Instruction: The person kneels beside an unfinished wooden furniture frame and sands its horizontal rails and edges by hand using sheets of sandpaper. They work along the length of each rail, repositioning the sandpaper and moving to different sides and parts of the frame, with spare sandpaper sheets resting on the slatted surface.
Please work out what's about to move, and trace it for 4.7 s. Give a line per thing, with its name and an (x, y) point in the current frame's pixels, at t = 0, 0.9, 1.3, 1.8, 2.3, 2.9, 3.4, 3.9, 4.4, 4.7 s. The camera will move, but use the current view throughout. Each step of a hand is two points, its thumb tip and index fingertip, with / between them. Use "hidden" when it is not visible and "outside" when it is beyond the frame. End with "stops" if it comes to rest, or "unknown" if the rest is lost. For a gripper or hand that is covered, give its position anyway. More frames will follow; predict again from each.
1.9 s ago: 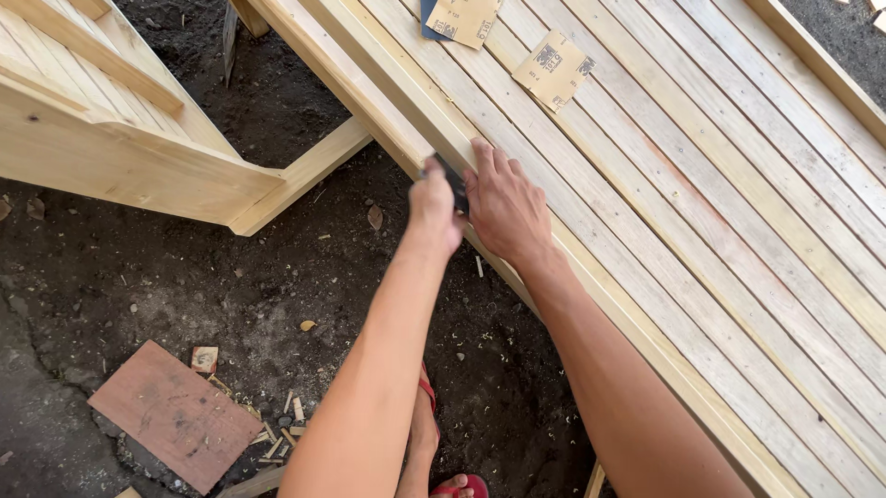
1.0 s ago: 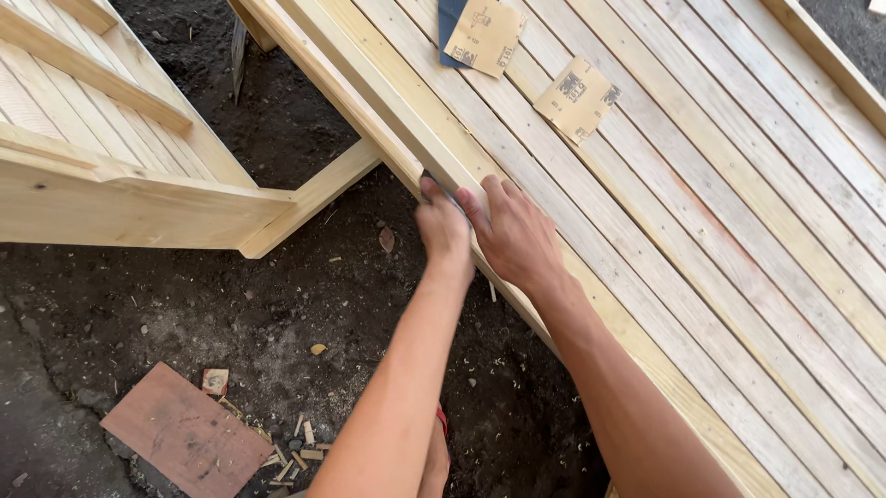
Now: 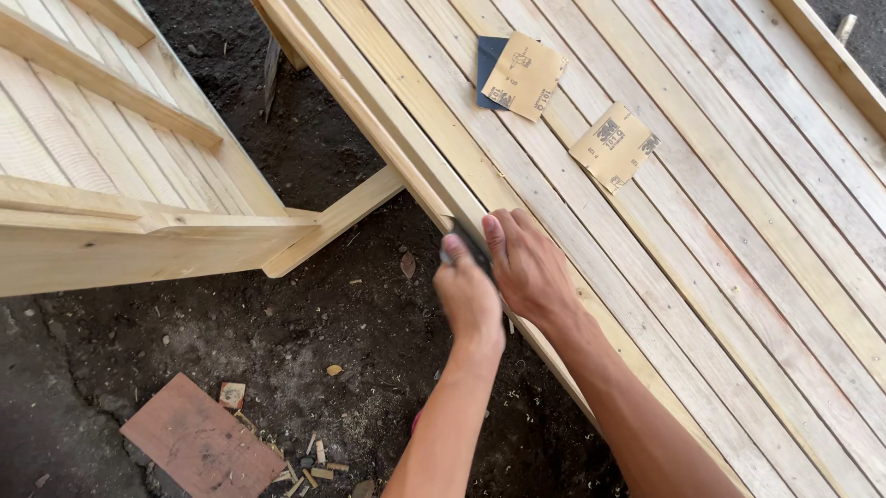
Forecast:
dark gray sandpaper sheet with tan backing: (469, 246) (452, 218) (442, 206) (435, 201) (420, 182) (406, 158) (405, 148) (404, 146) (393, 123) (375, 106)
left hand: (446, 239)/(487, 241) (428, 204)/(461, 203) (414, 191)/(453, 194) (412, 190)/(445, 192) (399, 173)/(431, 173) (382, 157)/(418, 159) (396, 150)/(431, 161) (391, 144)/(418, 157) (391, 126)/(402, 126) (360, 95)/(396, 106)
right hand: (491, 217)/(492, 235) (467, 184)/(478, 208) (471, 183)/(480, 212) (472, 186)/(481, 214) (444, 177)/(463, 189) (413, 127)/(446, 155) (422, 122)/(444, 158) stops

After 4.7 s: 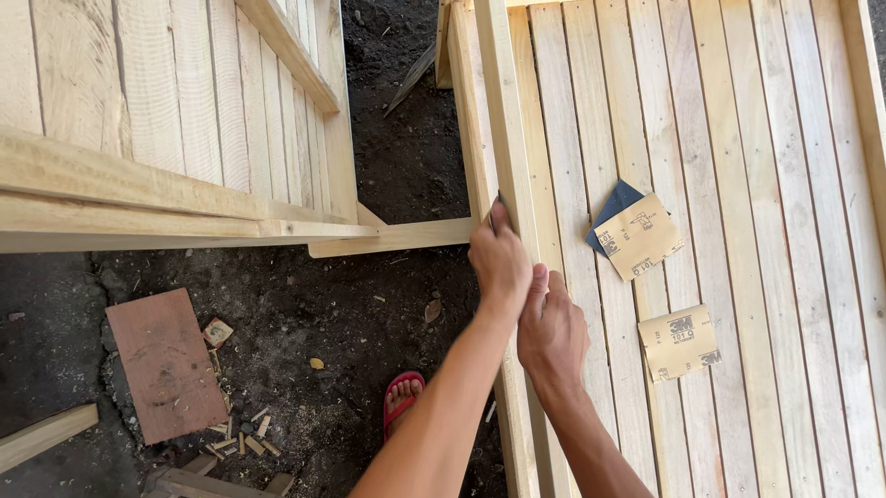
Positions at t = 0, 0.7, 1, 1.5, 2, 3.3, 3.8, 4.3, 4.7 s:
dark gray sandpaper sheet with tan backing: (500, 212) (494, 200) (490, 185) (473, 204) (484, 189) (460, 238) (488, 231) (487, 213) (517, 160)
left hand: (495, 202)/(516, 217) (488, 198)/(508, 234) (475, 176)/(498, 192) (457, 185)/(484, 210) (469, 176)/(493, 198) (447, 219)/(458, 217) (478, 189)/(491, 163) (477, 180)/(486, 160) (478, 155)/(502, 168)
right hand: (542, 267)/(534, 296) (541, 268)/(532, 302) (541, 268)/(533, 304) (536, 266)/(530, 298) (527, 191)/(519, 228) (529, 193)/(519, 223) (528, 191)/(519, 226) (526, 190)/(516, 229) (525, 151)/(516, 188)

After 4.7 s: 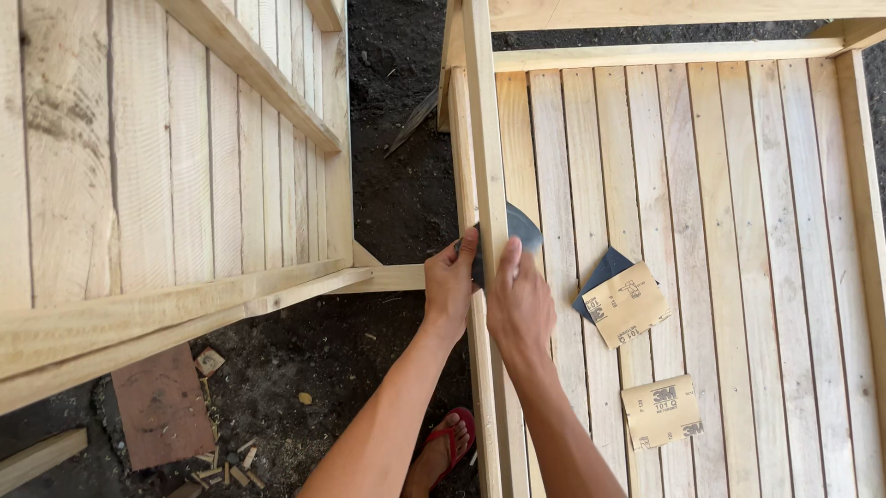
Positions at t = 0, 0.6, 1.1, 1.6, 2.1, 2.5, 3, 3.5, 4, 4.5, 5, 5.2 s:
dark gray sandpaper sheet with tan backing: (507, 235) (458, 258) (471, 201) (460, 148) (485, 127) (457, 139) (439, 148) (441, 116) (456, 57) (498, 72) (501, 75) (457, 73)
left hand: (468, 230)/(492, 240) (447, 244)/(462, 269) (463, 206)/(486, 217) (458, 162)/(486, 177) (464, 123)/(492, 141) (449, 121)/(475, 140) (424, 126)/(439, 144) (427, 101)/(450, 119) (452, 63)/(468, 94) (453, 42)/(480, 62) (451, 45)/(472, 64) (448, 85)/(456, 118)
right hand: (512, 239)/(504, 265) (510, 207)/(502, 243) (508, 208)/(499, 243) (495, 146)/(494, 169) (499, 148)/(497, 179) (498, 149)/(497, 182) (496, 153)/(494, 187) (495, 156)/(492, 193) stops

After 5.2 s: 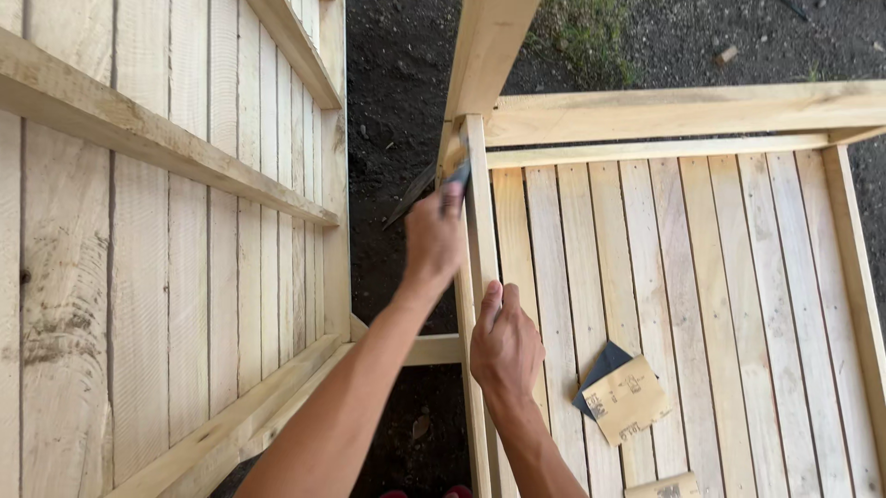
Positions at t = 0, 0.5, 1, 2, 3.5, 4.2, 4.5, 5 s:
dark gray sandpaper sheet with tan backing: (457, 177) (480, 178) (494, 179) (494, 187) (461, 167) (434, 159) (471, 177) (488, 176)
left hand: (448, 191)/(456, 217) (449, 172)/(475, 187) (453, 159)/(474, 165) (459, 166)/(472, 169) (446, 160)/(474, 182) (435, 163)/(453, 176) (449, 168)/(467, 175) (451, 167)/(479, 184)

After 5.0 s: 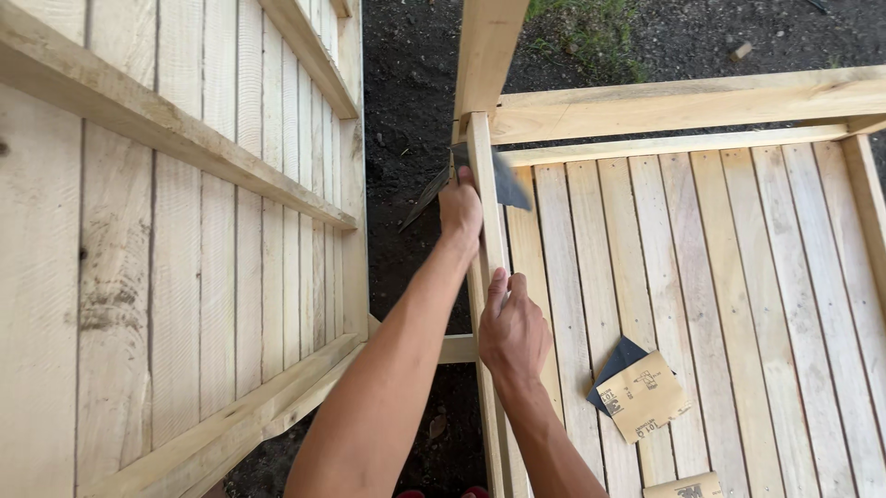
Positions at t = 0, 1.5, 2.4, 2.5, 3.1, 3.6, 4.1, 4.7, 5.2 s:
dark gray sandpaper sheet with tan backing: (498, 177) (504, 173) (439, 220) (475, 200) (498, 213) (493, 232) (513, 245) (466, 247) (470, 295)
left hand: (462, 169)/(489, 185) (467, 161)/(486, 167) (443, 228)/(459, 234) (467, 213)/(485, 225) (472, 211)/(488, 225) (473, 238)/(491, 247) (478, 258)/(504, 271) (479, 276)/(495, 279) (496, 348)/(497, 327)
right hand: (502, 270)/(502, 299) (506, 271)/(506, 298) (509, 269)/(508, 302) (509, 268)/(508, 299) (506, 269)/(507, 297) (506, 268)/(507, 294) (507, 268)/(506, 296) (505, 264)/(505, 289) (467, 302)/(517, 266)

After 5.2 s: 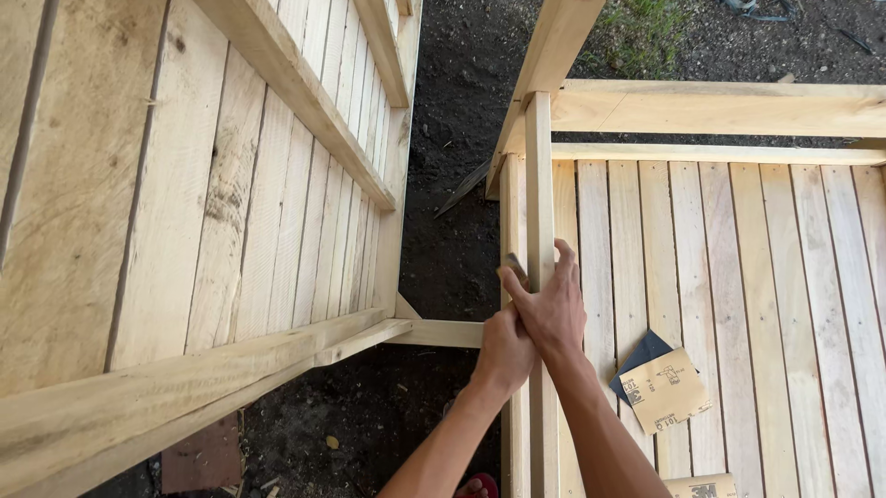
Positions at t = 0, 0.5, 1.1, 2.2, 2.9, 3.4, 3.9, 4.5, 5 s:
dark gray sandpaper sheet with tan backing: (512, 266) (518, 275) (525, 282) (542, 345) (539, 372) (532, 350) (529, 332) (533, 357) (535, 384)
left hand: (533, 317)/(533, 301) (499, 264)/(515, 274) (522, 287)/(543, 297) (554, 356)/(562, 368) (548, 371)/(558, 390) (540, 345)/(554, 361) (540, 331)/(557, 343) (538, 347)/(557, 363) (546, 372)/(564, 391)
right hand: (510, 270)/(559, 244) (528, 280)/(559, 254) (520, 297)/(552, 304) (547, 367)/(559, 404) (538, 385)/(554, 429) (534, 367)/(549, 407) (537, 367)/(550, 395) (535, 397)/(550, 426) (534, 421)/(547, 448)

